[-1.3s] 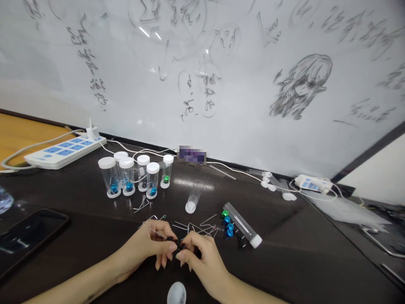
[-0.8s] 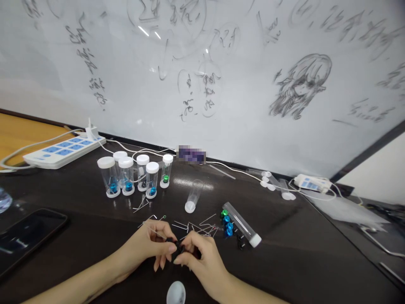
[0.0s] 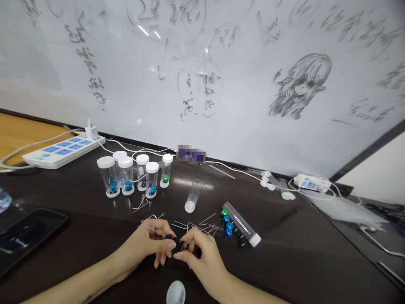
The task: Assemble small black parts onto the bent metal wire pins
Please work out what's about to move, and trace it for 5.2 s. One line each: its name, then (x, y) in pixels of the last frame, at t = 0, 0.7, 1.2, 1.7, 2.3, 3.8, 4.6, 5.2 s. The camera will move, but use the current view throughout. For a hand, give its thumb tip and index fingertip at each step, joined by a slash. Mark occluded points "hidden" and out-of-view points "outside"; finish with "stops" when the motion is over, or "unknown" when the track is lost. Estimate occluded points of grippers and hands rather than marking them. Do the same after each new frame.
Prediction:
small black part: (178, 245) (178, 245) (178, 246) (178, 241) (177, 245) (178, 242) (179, 233) (179, 236)
left hand: (178, 242)/(173, 242) (179, 243)/(174, 244) (179, 244)/(173, 243) (177, 239)/(173, 239) (177, 250)/(173, 242) (179, 246)/(178, 240) (177, 237)/(179, 231) (177, 239)/(179, 233)
right hand: (175, 254)/(182, 249) (175, 255)/(181, 251) (176, 253)/(181, 251) (179, 246)/(183, 254) (181, 245)/(184, 263) (186, 234)/(183, 252) (191, 232)/(182, 243) (186, 233)/(183, 246)

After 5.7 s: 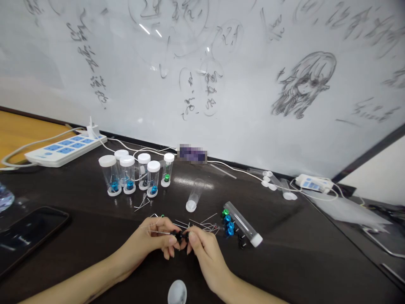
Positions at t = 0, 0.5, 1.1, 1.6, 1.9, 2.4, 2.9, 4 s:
right hand: (188, 232)/(183, 245) (184, 239)/(185, 247) (183, 240)/(186, 253) (180, 246)/(186, 243) (181, 245)/(186, 243) (182, 241)/(186, 240) (180, 244)/(186, 244) (179, 248)/(187, 244)

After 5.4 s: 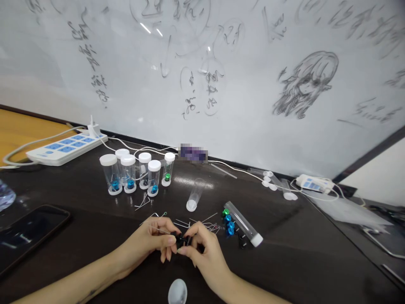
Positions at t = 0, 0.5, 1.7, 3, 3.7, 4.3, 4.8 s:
small black part: (182, 241) (181, 236) (182, 235) (181, 233) (179, 232) (178, 229) (178, 237)
bent metal wire pin: (165, 234) (165, 228) (167, 230) (166, 230) (164, 227) (164, 226) (164, 232)
left hand: (178, 238)/(179, 237) (177, 235)/(178, 233) (180, 236)/(181, 233) (178, 236)/(179, 230) (176, 231)/(177, 228) (175, 231)/(176, 227) (177, 240)/(179, 233)
right hand: (178, 248)/(186, 242) (181, 241)/(185, 241) (188, 230)/(184, 249) (189, 225)/(183, 246) (179, 237)/(185, 235) (182, 233)/(185, 242) (184, 232)/(185, 256)

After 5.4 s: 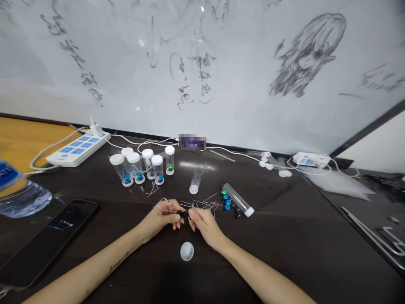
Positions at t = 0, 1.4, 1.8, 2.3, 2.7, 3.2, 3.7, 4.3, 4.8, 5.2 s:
right hand: (190, 210)/(192, 229) (186, 212)/(188, 221) (185, 212)/(189, 219) (186, 213)/(187, 216) (185, 213)/(188, 212) (189, 208)/(189, 226) (185, 214)/(190, 214) (185, 216)/(190, 213) (191, 208)/(189, 225) (193, 207)/(192, 232)

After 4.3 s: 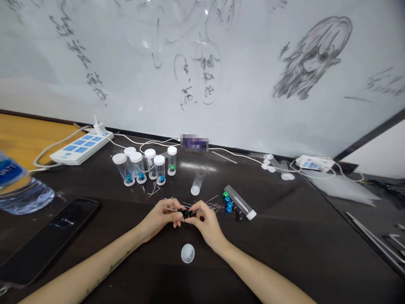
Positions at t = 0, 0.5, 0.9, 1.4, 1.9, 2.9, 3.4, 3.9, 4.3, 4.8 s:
right hand: (186, 217)/(191, 214) (192, 209)/(190, 226) (194, 208)/(193, 233) (192, 210)/(190, 207) (193, 208)/(190, 224) (199, 204)/(189, 211) (200, 204)/(189, 209) (195, 207)/(189, 224) (188, 213)/(187, 214) (191, 210)/(189, 224)

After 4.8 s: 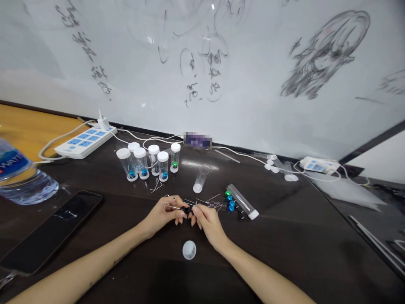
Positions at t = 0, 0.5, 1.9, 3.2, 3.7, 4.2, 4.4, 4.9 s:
left hand: (187, 212)/(187, 208) (187, 211)/(187, 208) (188, 213)/(188, 210) (185, 206)/(187, 206) (185, 208)/(188, 208) (185, 207)/(187, 207) (185, 207)/(188, 207) (184, 203)/(186, 204)
right hand: (193, 207)/(191, 221) (192, 209)/(192, 222) (187, 216)/(193, 214) (198, 203)/(192, 208) (195, 205)/(191, 218) (194, 206)/(193, 218) (195, 205)/(191, 223) (189, 211)/(190, 210)

